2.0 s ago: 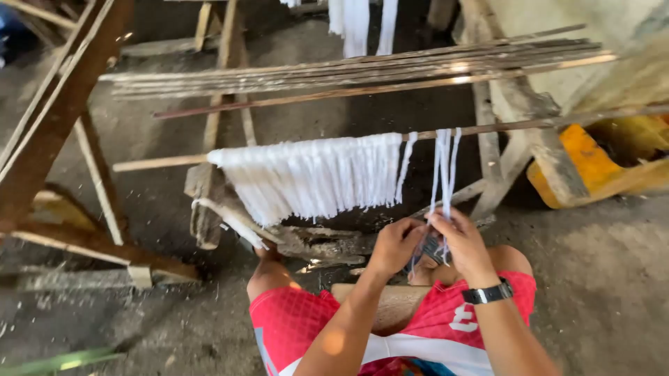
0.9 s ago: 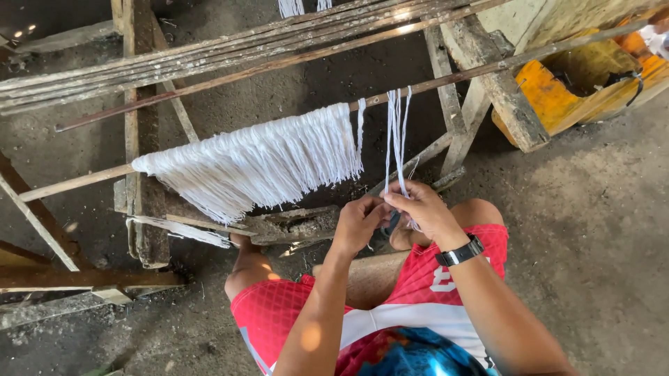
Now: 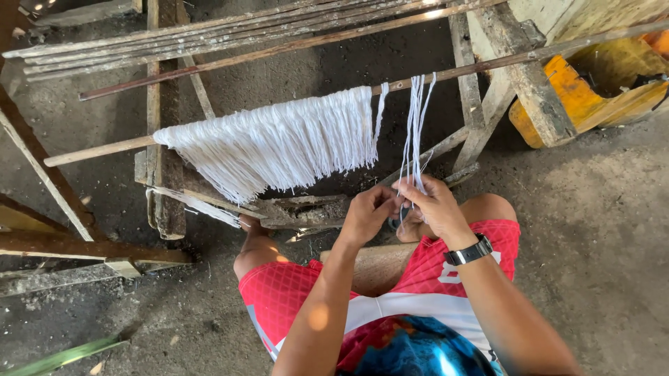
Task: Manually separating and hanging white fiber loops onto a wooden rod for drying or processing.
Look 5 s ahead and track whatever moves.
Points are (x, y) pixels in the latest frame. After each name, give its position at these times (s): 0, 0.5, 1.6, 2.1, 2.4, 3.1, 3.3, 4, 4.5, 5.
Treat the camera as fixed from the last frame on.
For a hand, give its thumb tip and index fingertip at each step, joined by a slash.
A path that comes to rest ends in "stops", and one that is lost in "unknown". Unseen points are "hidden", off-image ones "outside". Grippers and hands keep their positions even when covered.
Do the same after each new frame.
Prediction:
white fiber loop bundle: (414, 144) (416, 147) (417, 142) (429, 143) (426, 137) (415, 129) (419, 131) (407, 133) (408, 131) (411, 128)
left hand: (394, 197)/(398, 202) (400, 214)/(401, 219) (381, 177)/(389, 183) (411, 138)/(408, 135) (423, 115)/(418, 118) (409, 127)/(406, 117) (406, 140)/(402, 126) (405, 150)/(410, 151) (391, 134)/(401, 140) (401, 175)/(403, 177)
right hand: (399, 190)/(399, 189) (406, 182)/(402, 180) (442, 169)/(433, 172) (423, 178)/(429, 178) (416, 172)/(423, 178) (422, 122)/(422, 116) (434, 118)/(438, 112) (411, 128)/(408, 120) (413, 122)/(415, 122) (420, 135)/(411, 123)

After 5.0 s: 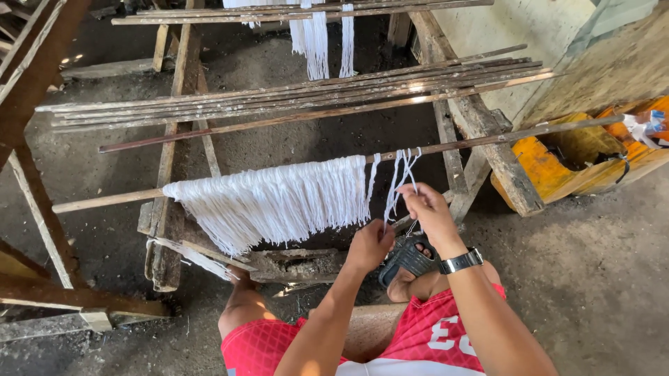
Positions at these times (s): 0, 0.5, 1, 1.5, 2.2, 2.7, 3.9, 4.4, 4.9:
white fiber loop bundle: (398, 191) (397, 192) (405, 184) (416, 192) (410, 193) (454, 174) (453, 164) stops
white fiber loop bundle: (372, 184) (372, 184) (372, 184) (372, 184) (372, 184) (372, 184) (413, 210) (404, 215) (403, 215)
left hand: (389, 234)/(391, 236) (395, 208)/(394, 202) (390, 199)/(390, 203) (386, 196)/(392, 202) (393, 205)/(398, 206) (365, 228)/(364, 223) (387, 199)/(390, 184) (406, 242)/(399, 237) (398, 256)/(402, 258)
right hand: (406, 198)/(398, 187) (396, 204)/(404, 184) (411, 172)/(409, 168) (454, 168)/(433, 162) (405, 174)/(406, 156) (470, 149)/(464, 150) (406, 190)/(397, 185) (396, 215)/(402, 216) (403, 245)/(402, 242)

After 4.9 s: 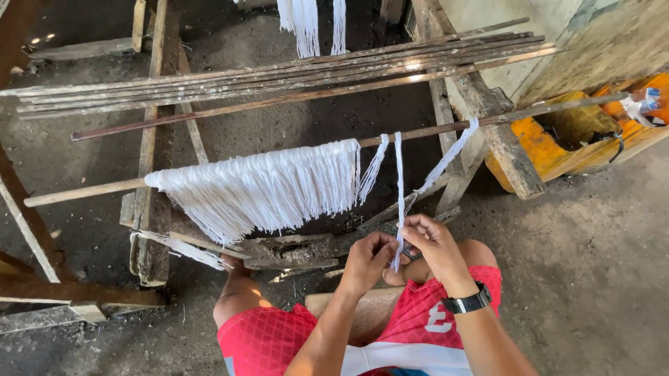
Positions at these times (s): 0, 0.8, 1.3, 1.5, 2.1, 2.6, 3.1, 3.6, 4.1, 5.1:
white fiber loop bundle: (400, 202) (399, 199) (392, 197) (393, 192) (396, 188) (405, 189) (401, 190) (397, 194) (393, 196) (399, 197)
left hand: (395, 243)/(399, 245) (383, 235)/(387, 234) (388, 198)/(391, 198) (387, 196)/(390, 195) (387, 172)/(387, 170) (396, 177)/(390, 182) (393, 194)/(394, 189) (395, 209)/(392, 207) (390, 213)/(388, 209) (393, 203)/(392, 206)
right hand: (401, 231)/(399, 228) (395, 243)/(394, 239) (410, 176)/(400, 171) (396, 180)/(394, 175) (405, 177)/(406, 178) (405, 171)/(401, 164) (400, 191)/(398, 183) (398, 193)/(400, 189) (396, 204)/(393, 198) (400, 204)/(393, 203)

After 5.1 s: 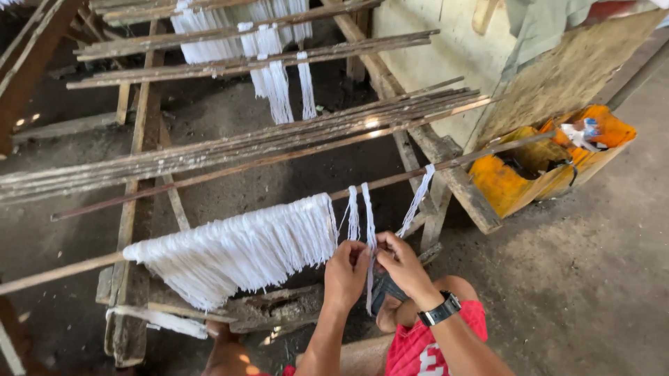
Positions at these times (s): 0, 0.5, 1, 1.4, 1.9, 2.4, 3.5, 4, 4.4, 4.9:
left hand: (367, 250)/(367, 253) (360, 251)/(366, 253) (354, 248)/(356, 242) (368, 247)/(367, 250) (369, 249)/(369, 252) (364, 248)/(365, 249) (366, 269)/(360, 270) (348, 284)/(351, 286) (364, 276)/(367, 281) (367, 251)/(375, 251)
right hand: (374, 251)/(368, 249) (373, 253)/(370, 247) (376, 249)/(373, 243) (376, 245)/(373, 243) (369, 264)/(366, 244) (368, 262)/(368, 250) (364, 243)/(361, 244) (371, 247)/(363, 246) (381, 246)/(366, 237) (375, 230)/(364, 230)

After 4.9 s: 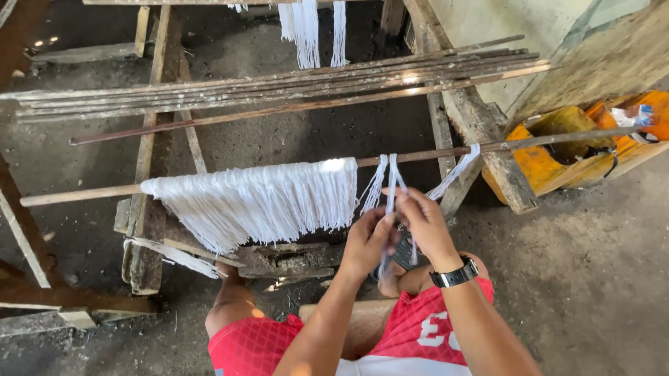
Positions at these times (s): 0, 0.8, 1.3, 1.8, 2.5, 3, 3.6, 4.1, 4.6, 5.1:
white fiber loop bundle: (395, 209) (401, 208) (397, 209) (396, 207) (399, 206) (392, 209) (396, 184) (403, 210) stops
left hand: (390, 216)/(397, 217) (388, 220)/(388, 225) (378, 221)/(384, 218) (372, 265)/(369, 267) (392, 230)/(387, 227) (394, 238)/(390, 237) (350, 209)/(349, 213) (405, 246)/(400, 249) (389, 234)/(394, 241) (384, 220)/(389, 230)
right hand: (401, 195)/(388, 193) (395, 210)/(394, 205) (394, 221)/(391, 211) (388, 208)/(387, 207) (407, 219)/(401, 214) (394, 228)/(390, 219) (435, 207)/(436, 205) (402, 223)/(399, 210) (399, 222)/(397, 218) (399, 220)/(399, 219)

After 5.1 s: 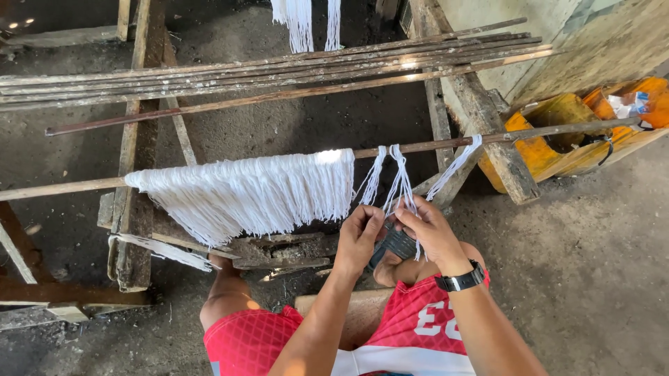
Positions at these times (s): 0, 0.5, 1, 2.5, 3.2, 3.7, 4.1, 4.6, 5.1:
white fiber loop bundle: (401, 198) (399, 198) (399, 200) (400, 204) (399, 208) (403, 204) (406, 188) (404, 184) (410, 182)
left hand: (379, 212)/(385, 221) (379, 211)/(380, 214) (379, 210)/(385, 216) (383, 226)/(382, 229) (386, 186)/(389, 181) (382, 187)/(381, 182) (380, 187)/(384, 186) (394, 181)/(395, 183) (387, 164)/(391, 165)
right hand: (395, 211)/(395, 210) (398, 209)/(399, 210) (401, 209)/(400, 199) (398, 220)/(398, 219) (392, 229)/(392, 224) (411, 217)/(405, 217) (407, 171)/(406, 169) (397, 169)/(398, 170) (397, 173)/(399, 176)

